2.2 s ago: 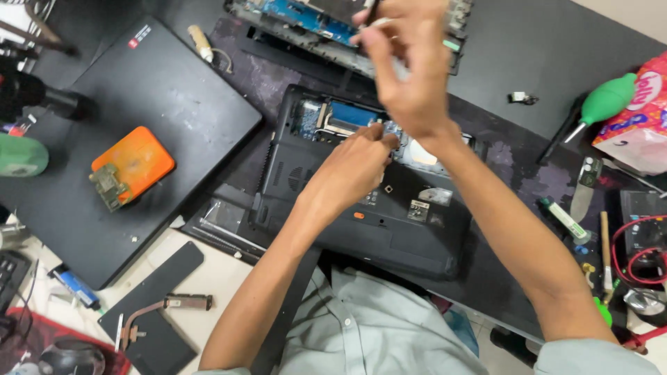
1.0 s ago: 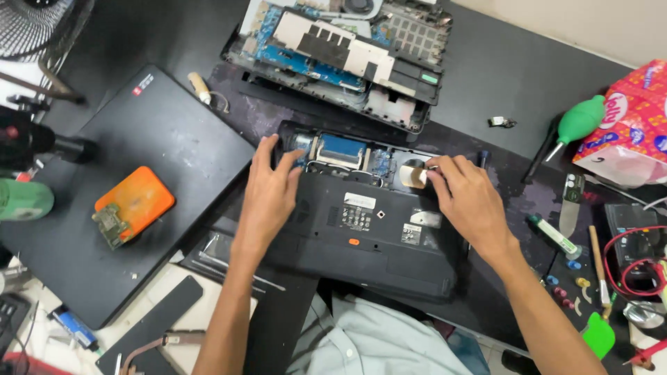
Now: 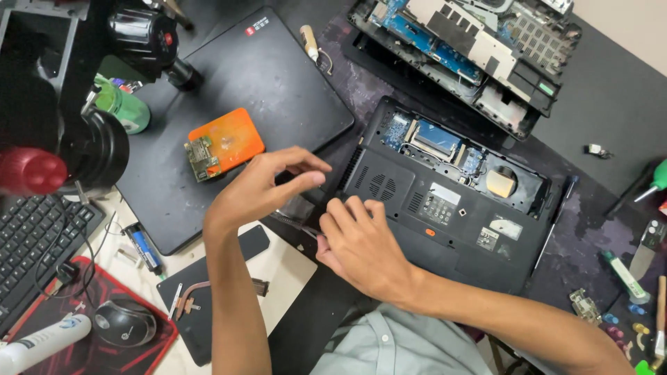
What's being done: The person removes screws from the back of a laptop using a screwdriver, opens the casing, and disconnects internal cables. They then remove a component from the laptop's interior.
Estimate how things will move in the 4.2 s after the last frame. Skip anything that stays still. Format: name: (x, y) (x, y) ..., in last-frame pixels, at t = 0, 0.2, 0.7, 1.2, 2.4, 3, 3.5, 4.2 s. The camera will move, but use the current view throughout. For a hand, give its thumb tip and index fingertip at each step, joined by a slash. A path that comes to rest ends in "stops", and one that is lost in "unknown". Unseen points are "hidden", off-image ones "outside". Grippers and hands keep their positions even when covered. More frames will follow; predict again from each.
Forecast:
metal tweezers: (308, 230) (355, 204) (481, 186) (493, 189) (496, 187) (511, 180) (502, 173) (497, 175)
left hand: (315, 172)/(319, 162) (343, 204)/(355, 186) (466, 185)/(473, 173) (466, 166)/(479, 155) (462, 167)/(478, 153) stops
right hand: (324, 244)/(331, 229) (377, 217)/(385, 204) (503, 204)/(506, 183) (534, 211)/(511, 183) (531, 204)/(512, 178) (519, 199)/(506, 177) (508, 192)/(508, 175) (504, 194)/(503, 180)

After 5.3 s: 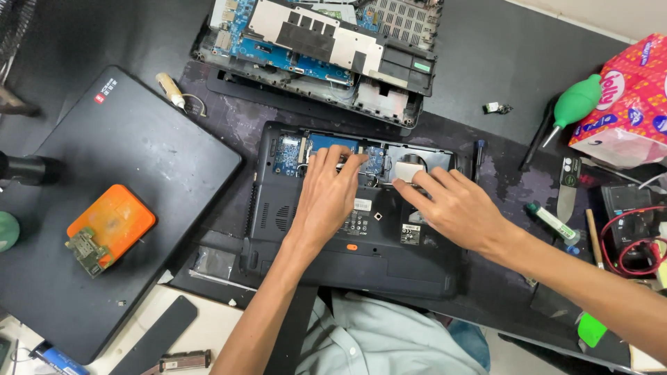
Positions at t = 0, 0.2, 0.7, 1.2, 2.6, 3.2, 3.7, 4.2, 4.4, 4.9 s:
metal tweezers: (394, 184) (398, 186) (409, 174) (409, 170) (394, 176) (398, 187) stops
left hand: (353, 175)/(363, 157) (354, 175)/(362, 158) (356, 173)/(363, 158) (356, 176)/(363, 159) (356, 174)/(364, 157) (360, 175)/(368, 158) (359, 179)/(372, 163) (363, 181)/(374, 169) (364, 182)/(372, 170) (363, 179)/(370, 173)
right hand: (421, 202)/(399, 181) (417, 200)/(405, 180) (424, 191)/(398, 172) (412, 187)/(396, 175) (400, 199)/(394, 182) (425, 212)/(403, 184) (424, 212)/(398, 184) (428, 210)/(401, 184) (423, 207)/(398, 184) (419, 209)/(397, 187)

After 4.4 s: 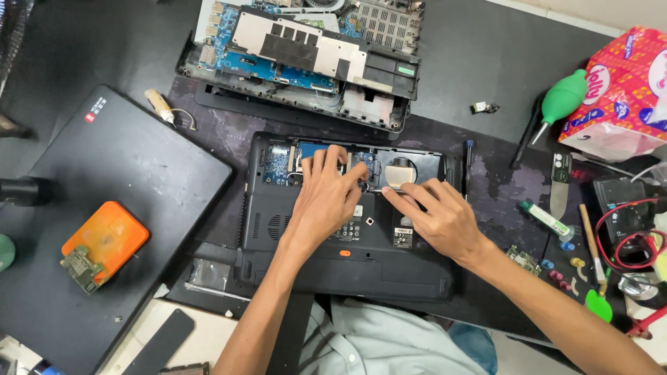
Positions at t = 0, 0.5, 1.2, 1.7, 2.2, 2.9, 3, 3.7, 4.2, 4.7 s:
metal tweezers: (384, 191) (382, 192) (382, 187) (383, 189) (384, 183) (422, 146) (406, 166) (405, 175) (399, 177) (396, 176)
thin white laptop cable: hidden (359, 182) (354, 176) (355, 176) (358, 175) (360, 153) (361, 151) (362, 151) (360, 156) (362, 163)
left hand: (353, 186)/(361, 175) (352, 183)/(358, 178) (359, 180)/(355, 175) (355, 181)/(356, 177) (349, 184)/(358, 179) (359, 162)/(352, 160) (358, 163)/(352, 159) (359, 161)/(353, 158) (358, 172)/(370, 166) (370, 178)/(363, 176)
right hand: (413, 209)/(386, 187) (409, 211)/(385, 190) (408, 206)/(386, 185) (406, 207)/(385, 186) (411, 200)/(386, 181) (421, 154)/(418, 142) (412, 170)/(409, 161) (407, 178)/(405, 170) (401, 180)/(400, 174) (402, 180)/(401, 176)

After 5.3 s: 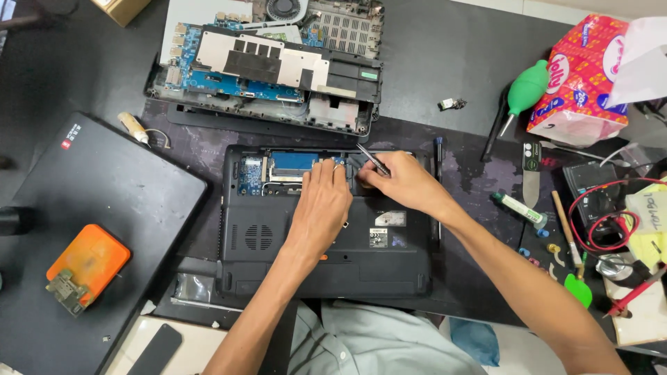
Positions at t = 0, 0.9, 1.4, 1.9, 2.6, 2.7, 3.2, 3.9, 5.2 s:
metal tweezers: (373, 159) (374, 161) (371, 165) (364, 159) (347, 170) (347, 170) (361, 172) (358, 170) (351, 185)
left hand: (338, 194)/(340, 178) (340, 196)/(345, 182) (344, 190)/(343, 178) (323, 173)/(323, 171) (326, 178)/(327, 173) (325, 177)/(328, 171) (335, 178)/(331, 175) (331, 180)/(325, 179) (333, 182)/(327, 181)
right hand: (363, 172)/(367, 176) (363, 177)/(364, 178) (358, 176)/(361, 171) (380, 166)/(370, 152) (361, 178)/(355, 173) (360, 179)/(354, 173) (369, 187)/(357, 175) (367, 185)/(359, 176) (369, 205)/(356, 185)

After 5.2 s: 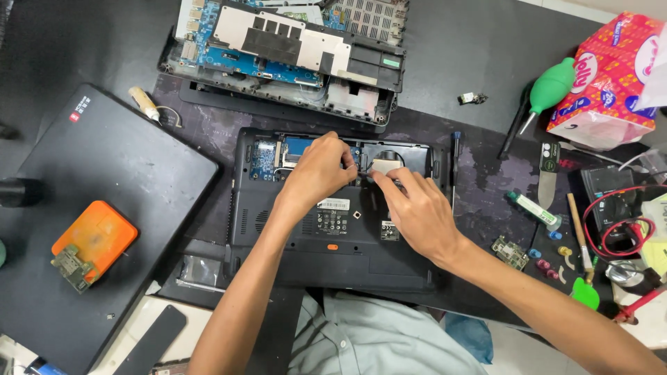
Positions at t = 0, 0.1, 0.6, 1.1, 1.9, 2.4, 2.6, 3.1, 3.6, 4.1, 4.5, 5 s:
metal tweezers: (371, 174) (372, 175) (399, 158) (385, 163) (384, 167) (382, 168) (380, 168) (381, 168) (381, 169) (397, 169) (399, 161) (390, 165)
right hand: (388, 196)/(376, 174) (390, 195)/(377, 173) (393, 170)/(400, 153) (393, 170)/(391, 162) (391, 171)/(386, 163) (390, 173)/(387, 164) (389, 174)/(386, 164) (392, 174)/(387, 163) (390, 175)/(388, 165) (392, 176)/(397, 163) (379, 177)/(372, 172) (384, 175)/(387, 154)

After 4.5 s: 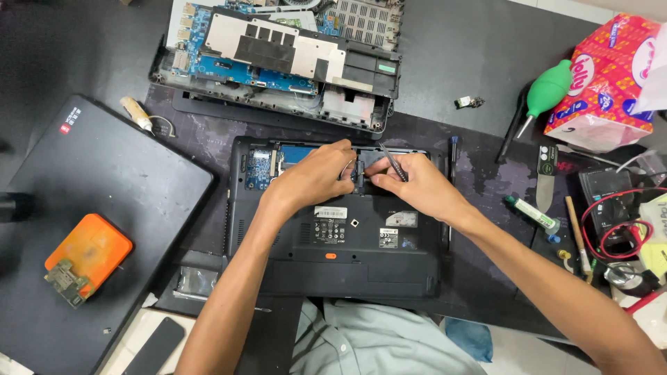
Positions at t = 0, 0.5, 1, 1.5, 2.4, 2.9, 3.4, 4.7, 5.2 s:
metal tweezers: (395, 164) (386, 169) (382, 168) (380, 170) (378, 169) (379, 170) (379, 169) (476, 174) (476, 174)
right hand: (376, 180)/(368, 176) (381, 179)/(383, 158) (400, 177)/(389, 167) (388, 174)/(386, 166) (390, 172)/(385, 165) (390, 174)/(388, 166) (388, 174)/(385, 167) (490, 159)/(493, 148) (513, 137)/(522, 122)

